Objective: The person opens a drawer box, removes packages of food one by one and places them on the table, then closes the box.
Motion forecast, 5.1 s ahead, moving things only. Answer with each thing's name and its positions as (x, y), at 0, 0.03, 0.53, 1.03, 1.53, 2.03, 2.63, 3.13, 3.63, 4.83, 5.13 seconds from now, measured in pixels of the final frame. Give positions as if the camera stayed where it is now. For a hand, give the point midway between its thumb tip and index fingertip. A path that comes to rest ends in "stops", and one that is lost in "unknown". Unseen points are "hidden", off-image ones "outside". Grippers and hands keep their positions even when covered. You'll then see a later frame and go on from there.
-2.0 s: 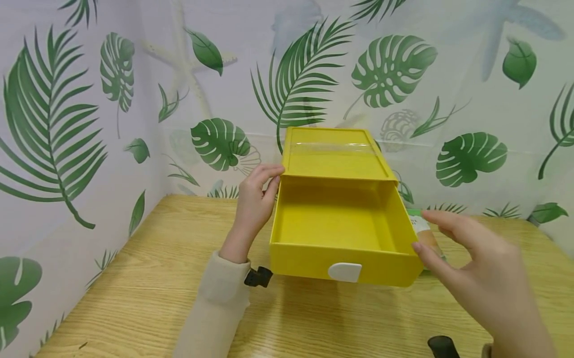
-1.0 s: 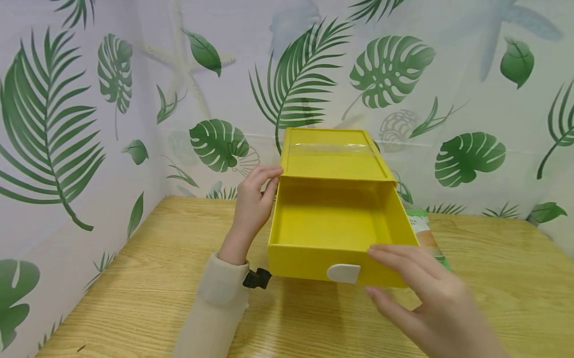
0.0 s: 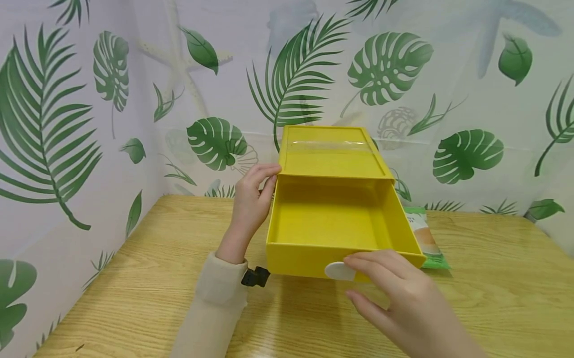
yellow drawer with white handle: (339, 237) (339, 237) (338, 236) (337, 230) (337, 225) (337, 221) (335, 218) (335, 213) (334, 206) (334, 202) (334, 201)
right hand: (348, 269) (348, 269) (345, 265) (343, 256) (343, 243) (341, 238) (338, 233) (337, 223) (336, 214) (336, 207) (337, 207)

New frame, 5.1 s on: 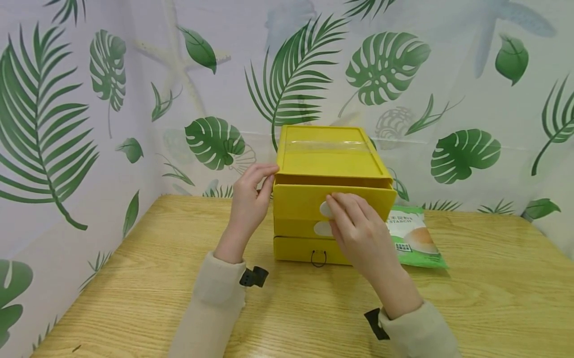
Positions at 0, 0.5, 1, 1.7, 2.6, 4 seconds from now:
right hand: (335, 206) (334, 205) (336, 205) (334, 207) (328, 210) (323, 229)

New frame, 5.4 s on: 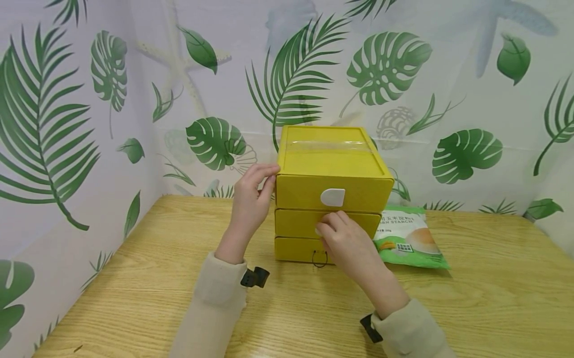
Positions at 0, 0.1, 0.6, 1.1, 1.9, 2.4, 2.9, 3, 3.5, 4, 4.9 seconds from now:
yellow drawer with white handle: (326, 225) (326, 226) (326, 227) (326, 228) (327, 231) (328, 232) (328, 233) (328, 234) (328, 235) (330, 238) (331, 243)
right hand: (325, 229) (325, 230) (325, 232) (326, 232) (326, 235) (327, 236) (328, 238) (328, 238) (329, 241) (329, 245) (330, 255)

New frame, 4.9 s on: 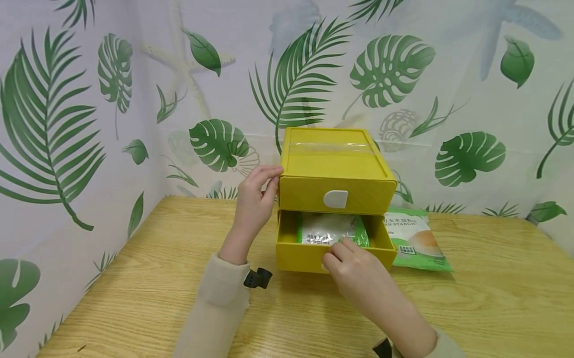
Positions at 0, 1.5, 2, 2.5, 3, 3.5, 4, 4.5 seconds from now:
yellow drawer with white handle: (334, 246) (335, 255) (338, 259) (337, 262) (337, 264) (337, 269) stops
right hand: (332, 257) (337, 275) (338, 280) (336, 286) (337, 289) (339, 297) (342, 301) (340, 304)

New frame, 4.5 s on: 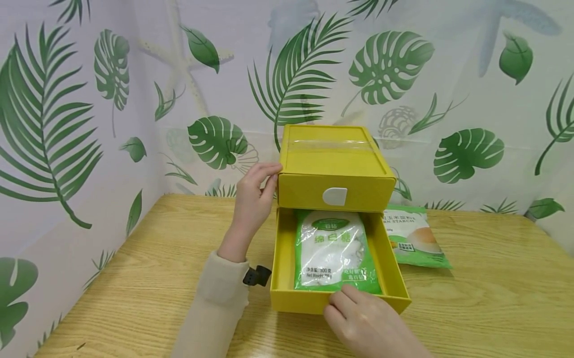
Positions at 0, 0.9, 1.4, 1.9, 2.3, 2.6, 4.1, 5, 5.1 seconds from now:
green and white sugar bag: (334, 251) (334, 251) (334, 251) (334, 251) (334, 251) (333, 251) (321, 250) stops
right hand: (339, 301) (335, 286) (351, 259) (356, 250) (360, 260) (359, 261) (354, 257) (341, 250) (341, 250)

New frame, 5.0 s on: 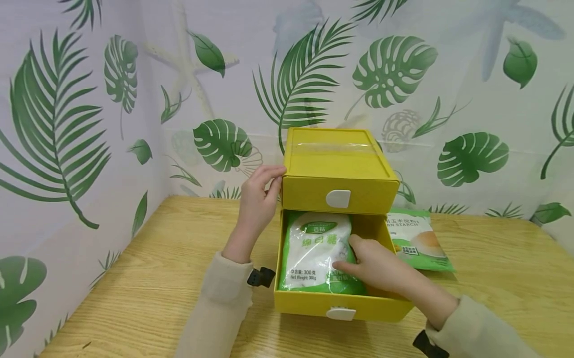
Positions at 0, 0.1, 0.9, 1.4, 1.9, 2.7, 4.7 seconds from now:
green and white sugar bag: (320, 253) (320, 253) (321, 253) (322, 255) (325, 253) (333, 260) (444, 252)
right hand: (344, 253) (344, 252) (341, 246) (338, 250) (341, 245) (348, 248) (460, 241)

